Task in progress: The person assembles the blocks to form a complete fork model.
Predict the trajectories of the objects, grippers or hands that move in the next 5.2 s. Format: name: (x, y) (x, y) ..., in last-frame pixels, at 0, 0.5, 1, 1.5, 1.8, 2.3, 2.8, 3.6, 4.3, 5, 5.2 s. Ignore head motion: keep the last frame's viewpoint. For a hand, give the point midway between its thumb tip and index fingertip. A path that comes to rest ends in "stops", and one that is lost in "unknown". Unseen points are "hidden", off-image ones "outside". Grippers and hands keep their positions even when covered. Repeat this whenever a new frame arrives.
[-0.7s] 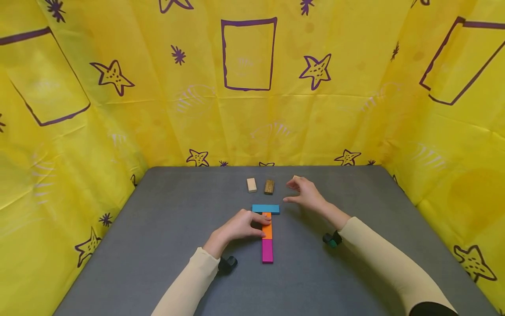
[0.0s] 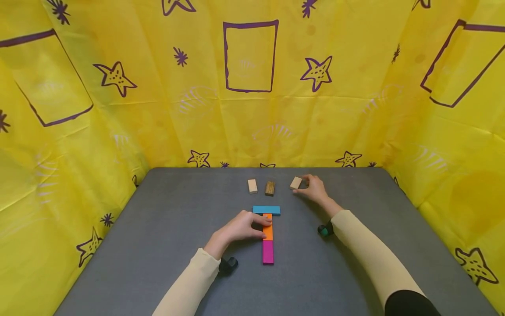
light wooden block: (296, 183) (296, 183) (296, 183) (296, 182) (292, 184) (287, 189) (284, 193) (281, 198) stops
right hand: (297, 185) (296, 185) (296, 185) (296, 184) (293, 186) (287, 191) (283, 196) (279, 200) stops

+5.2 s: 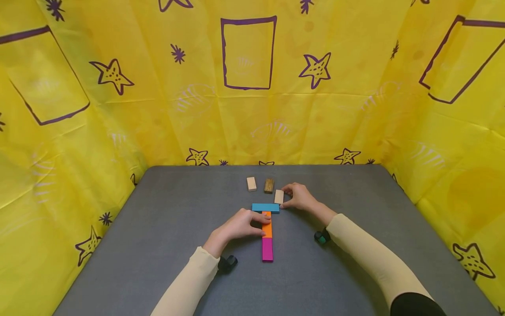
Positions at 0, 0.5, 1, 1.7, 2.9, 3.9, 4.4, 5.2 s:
right hand: (279, 201) (280, 201) (280, 200) (281, 200) (278, 188) (267, 184) stops

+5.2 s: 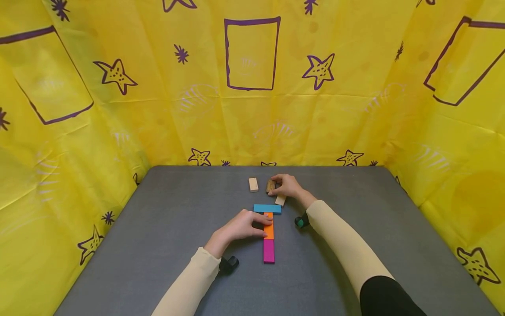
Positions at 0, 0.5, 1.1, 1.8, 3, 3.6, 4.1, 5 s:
dark brown wooden block: (271, 187) (270, 186) (272, 186) (270, 191) (268, 195) stops
right hand: (268, 186) (268, 185) (269, 186) (267, 192) (264, 197) stops

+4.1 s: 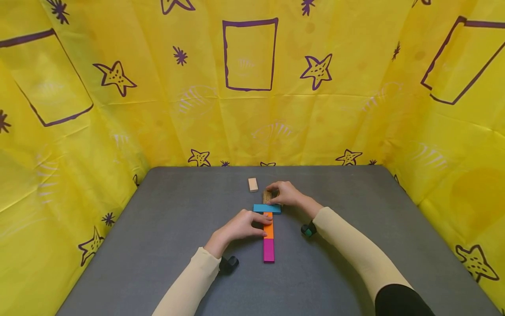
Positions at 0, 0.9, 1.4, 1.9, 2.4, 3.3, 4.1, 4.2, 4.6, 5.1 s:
left hand: (268, 230) (268, 230) (268, 231) (268, 231) (268, 230) (268, 228) (253, 187) (252, 186) stops
right hand: (263, 198) (264, 197) (272, 188) (274, 196) (273, 202) stops

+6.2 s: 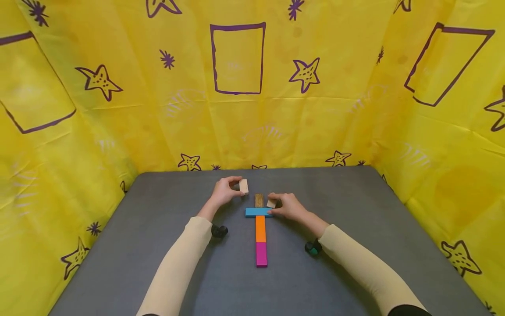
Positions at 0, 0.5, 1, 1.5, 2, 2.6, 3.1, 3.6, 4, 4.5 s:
light wooden block: (244, 186) (244, 189) (247, 194) (247, 197) (246, 199) stops
left hand: (240, 186) (240, 190) (243, 194) (243, 197) (243, 198) stops

